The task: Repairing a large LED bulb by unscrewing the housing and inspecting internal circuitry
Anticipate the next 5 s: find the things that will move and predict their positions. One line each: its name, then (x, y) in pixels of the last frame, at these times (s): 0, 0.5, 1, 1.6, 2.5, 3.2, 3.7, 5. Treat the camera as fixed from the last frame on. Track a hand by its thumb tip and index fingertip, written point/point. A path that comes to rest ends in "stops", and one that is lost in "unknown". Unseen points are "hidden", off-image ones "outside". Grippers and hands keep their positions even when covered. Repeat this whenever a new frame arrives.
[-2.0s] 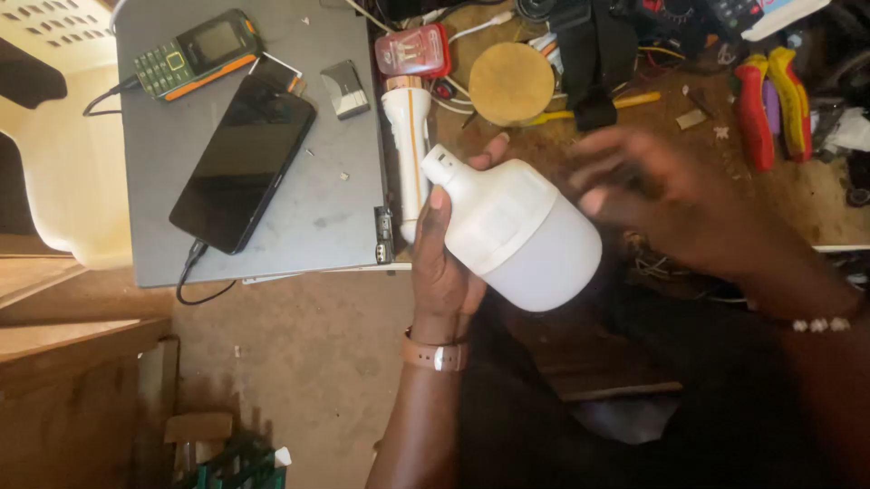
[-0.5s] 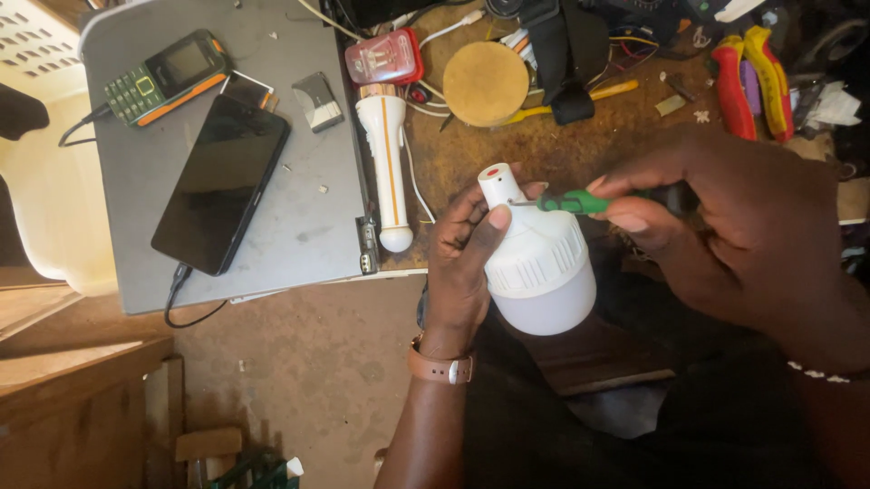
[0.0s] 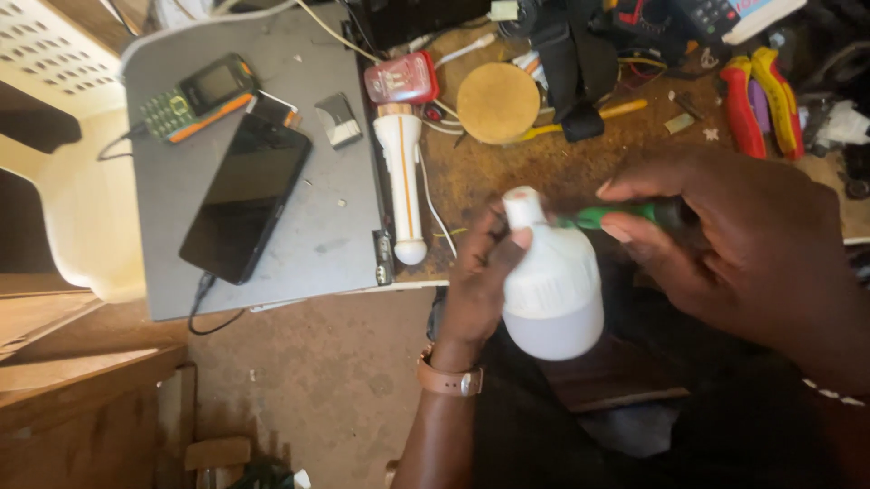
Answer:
large white LED bulb: (551, 288) (548, 299) (548, 297) (553, 294) (564, 296) stops
green-handled screwdriver: (614, 216) (601, 221) (589, 217) (612, 207) (577, 211) (592, 203) (571, 222) hidden
right hand: (613, 223)/(614, 181) (611, 206)/(586, 179) (592, 206)/(560, 177) (567, 230)/(583, 170) (571, 194)/(553, 172) (595, 224)/(576, 202) (577, 196)/(540, 163) (564, 218)/(551, 191)

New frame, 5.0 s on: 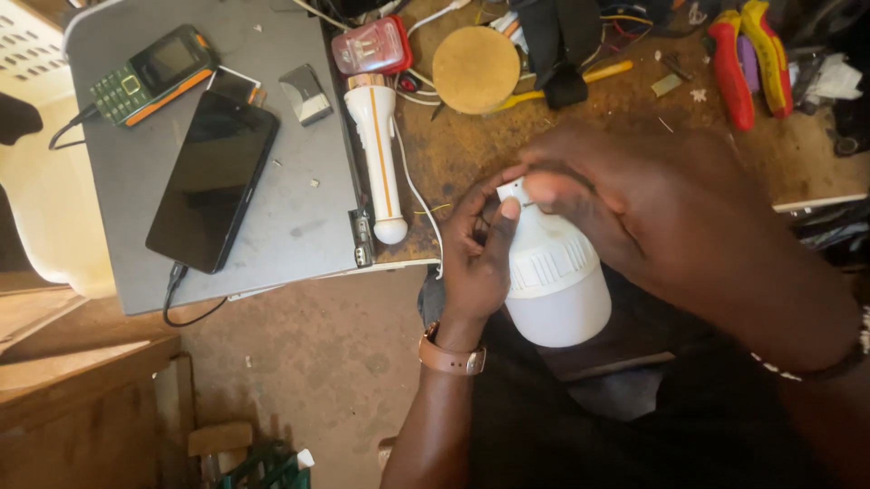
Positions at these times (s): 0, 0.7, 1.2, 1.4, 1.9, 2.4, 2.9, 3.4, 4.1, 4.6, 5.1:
large white LED bulb: (553, 274) (554, 279) (555, 276) (556, 277) (559, 276) (557, 275) (563, 277) (522, 216) (525, 220) (555, 257) (554, 260)
green-handled screwdriver: hidden (567, 175) (559, 189) (569, 175) (556, 192) (560, 180) (567, 171) (781, 29) (711, 99) (640, 163) (648, 165)
white bulb base cap: (513, 192) (514, 192) (514, 192) (514, 192) (515, 192) (513, 193) (520, 193) (442, 188) (456, 165) (536, 173) (536, 176)
left hand: (515, 200)/(521, 172) (517, 202)/(521, 169) (517, 201)/(523, 169) (517, 202)/(523, 168) (518, 202)/(523, 171) (515, 201)/(519, 170) (523, 203)/(526, 173) (460, 214)/(412, 169) (530, 230)/(433, 148) (584, 252)/(527, 153) (579, 258)/(526, 159)
right hand: (540, 193)/(527, 163) (581, 203)/(537, 159) (566, 165)/(531, 132) (565, 182)/(545, 140) (559, 171)/(514, 134) (566, 158)/(526, 109) (576, 208)/(542, 148) (753, 37)/outside (675, 113)/(697, 99) (618, 161)/(654, 144) (625, 155)/(663, 153)

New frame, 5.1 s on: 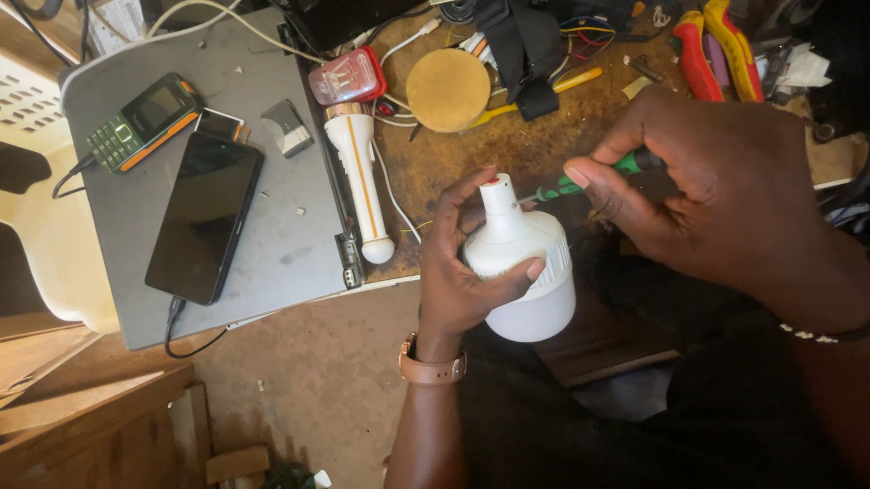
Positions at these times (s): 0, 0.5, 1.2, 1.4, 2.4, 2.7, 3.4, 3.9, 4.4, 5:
green-handled screwdriver: (595, 175) (602, 172) (603, 168) (594, 176) (583, 171) (589, 159) (585, 181) (587, 176) (598, 165) (595, 165)
right hand: (573, 167)/(609, 162) (574, 167)/(612, 161) (580, 179)/(594, 131) (586, 172)/(588, 151) (586, 141)/(550, 92) (585, 151)/(572, 93) (592, 152)/(545, 124) (597, 158)/(547, 96) (600, 206)/(574, 133) (612, 160)/(576, 120)

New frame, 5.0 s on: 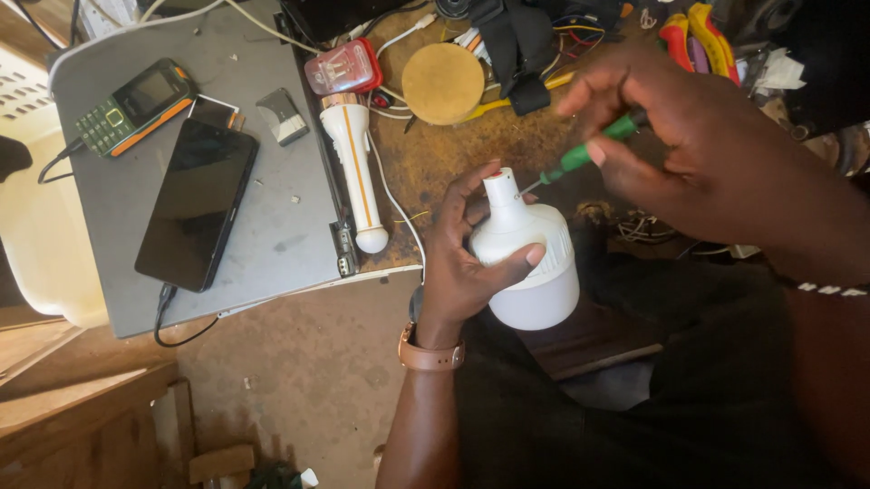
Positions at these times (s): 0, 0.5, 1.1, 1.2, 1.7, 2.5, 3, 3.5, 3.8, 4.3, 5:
large white LED bulb: (527, 261) (529, 259) (530, 259) (530, 259) (526, 256) (520, 259) (504, 267) (498, 266) (490, 234) (526, 223) (558, 210)
green-handled screwdriver: (585, 153) (583, 167) (590, 160) (591, 148) (602, 139) hidden hidden hidden hidden hidden hidden
white bulb base cap: (500, 186) (503, 185) (504, 184) (502, 183) (493, 178) (481, 176) (456, 175) (432, 174) (419, 173) (448, 178) (470, 188)
left hand: (544, 251)/(496, 168) (548, 252)/(498, 166) (547, 249)/(499, 165) (546, 247)/(500, 164) (536, 241)/(491, 162) (523, 239)/(473, 161) (504, 226)/(460, 164) (492, 225)/(459, 190) (463, 211)/(416, 159) (445, 197)/(433, 166) (457, 200)/(452, 168)
right hand: (601, 148)/(568, 110) (596, 133)/(553, 122) (592, 136)/(567, 118) (602, 167)/(583, 107) (573, 144)/(574, 79) (489, 194)/(522, 190) (418, 176)/(422, 174) (285, 180)/(264, 144) (489, 252)/(472, 151) (554, 275)/(518, 169) (596, 273)/(541, 148)

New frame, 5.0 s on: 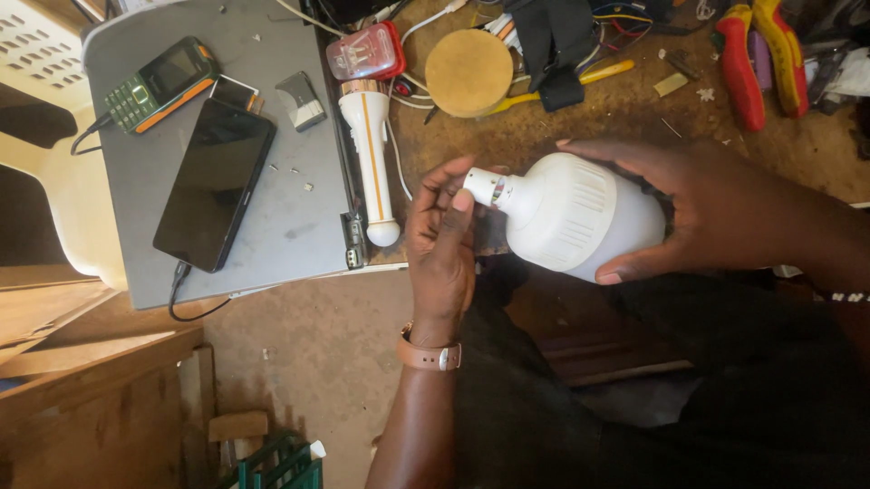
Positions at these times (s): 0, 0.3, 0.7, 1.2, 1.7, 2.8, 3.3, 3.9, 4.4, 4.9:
large white LED bulb: (574, 215) (560, 219) (542, 222) (527, 219) (505, 222) (489, 228) (474, 234) (498, 232) (484, 222) (469, 213)
green-handled screwdriver: hidden hidden hidden hidden hidden hidden hidden (611, 209) (448, 223) (402, 214)
white bulb base cap: (481, 185) (466, 188) (444, 187) (430, 195) (418, 182) (408, 195) (382, 208) (408, 205) stops
left hand: (466, 196)/(465, 162) (447, 191)/(472, 160) (419, 191)/(433, 150) (397, 191)/(435, 178) (391, 192)/(416, 155) (371, 198)/(443, 169) (344, 203)/(406, 215) (380, 195)/(430, 210) (387, 198)/(429, 189) (378, 201)/(444, 172)
right hand: (609, 285)/(562, 146) (598, 293)/(549, 148) (572, 298)/(530, 153) (564, 291)/(521, 151) (545, 288)/(498, 153) (539, 300)/(484, 165) (529, 301)/(489, 156) (602, 159)/(590, 131) (470, 231)/(461, 212) (418, 224)/(429, 226)

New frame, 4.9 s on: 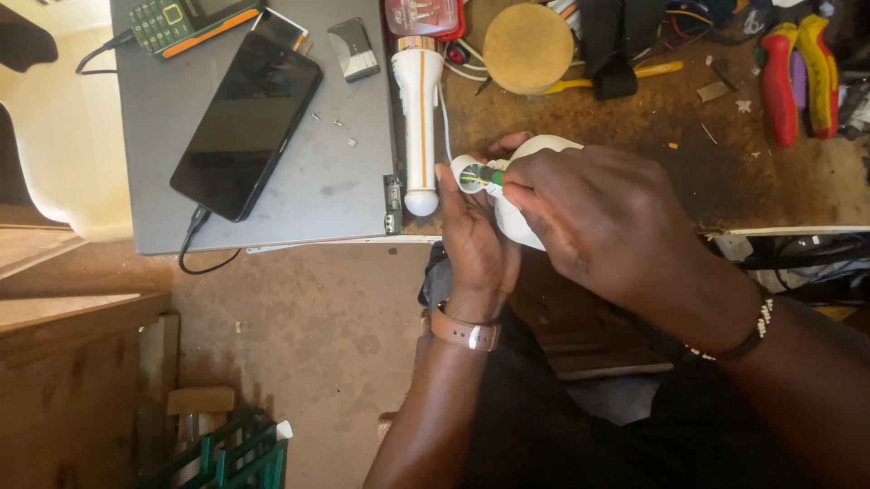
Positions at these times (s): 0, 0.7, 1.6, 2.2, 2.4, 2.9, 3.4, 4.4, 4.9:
large white LED bulb: (534, 190) (527, 187) (539, 155) (535, 151) (511, 221) (519, 217) (508, 207) (530, 206) (514, 213)
green-handled screwdriver: (495, 177) (486, 178) (472, 169) (478, 168) (480, 168) (485, 167) (503, 169) (512, 170) (490, 168)
left hand: (439, 167)/(512, 145) (437, 167)/(485, 174) (443, 161)/(488, 157) (442, 158)/(493, 156) (443, 160)/(501, 141) (445, 158)/(514, 138) (445, 162)/(488, 158) (445, 168)/(482, 164) (447, 167)/(490, 170)
right hand: (515, 188)/(520, 193) (508, 188)/(519, 199) (479, 223)/(482, 186) (495, 193)/(471, 173) (498, 190)/(466, 170) (493, 187)/(499, 162) (524, 177)/(495, 159) (521, 203)/(507, 159) (546, 208)/(505, 188)

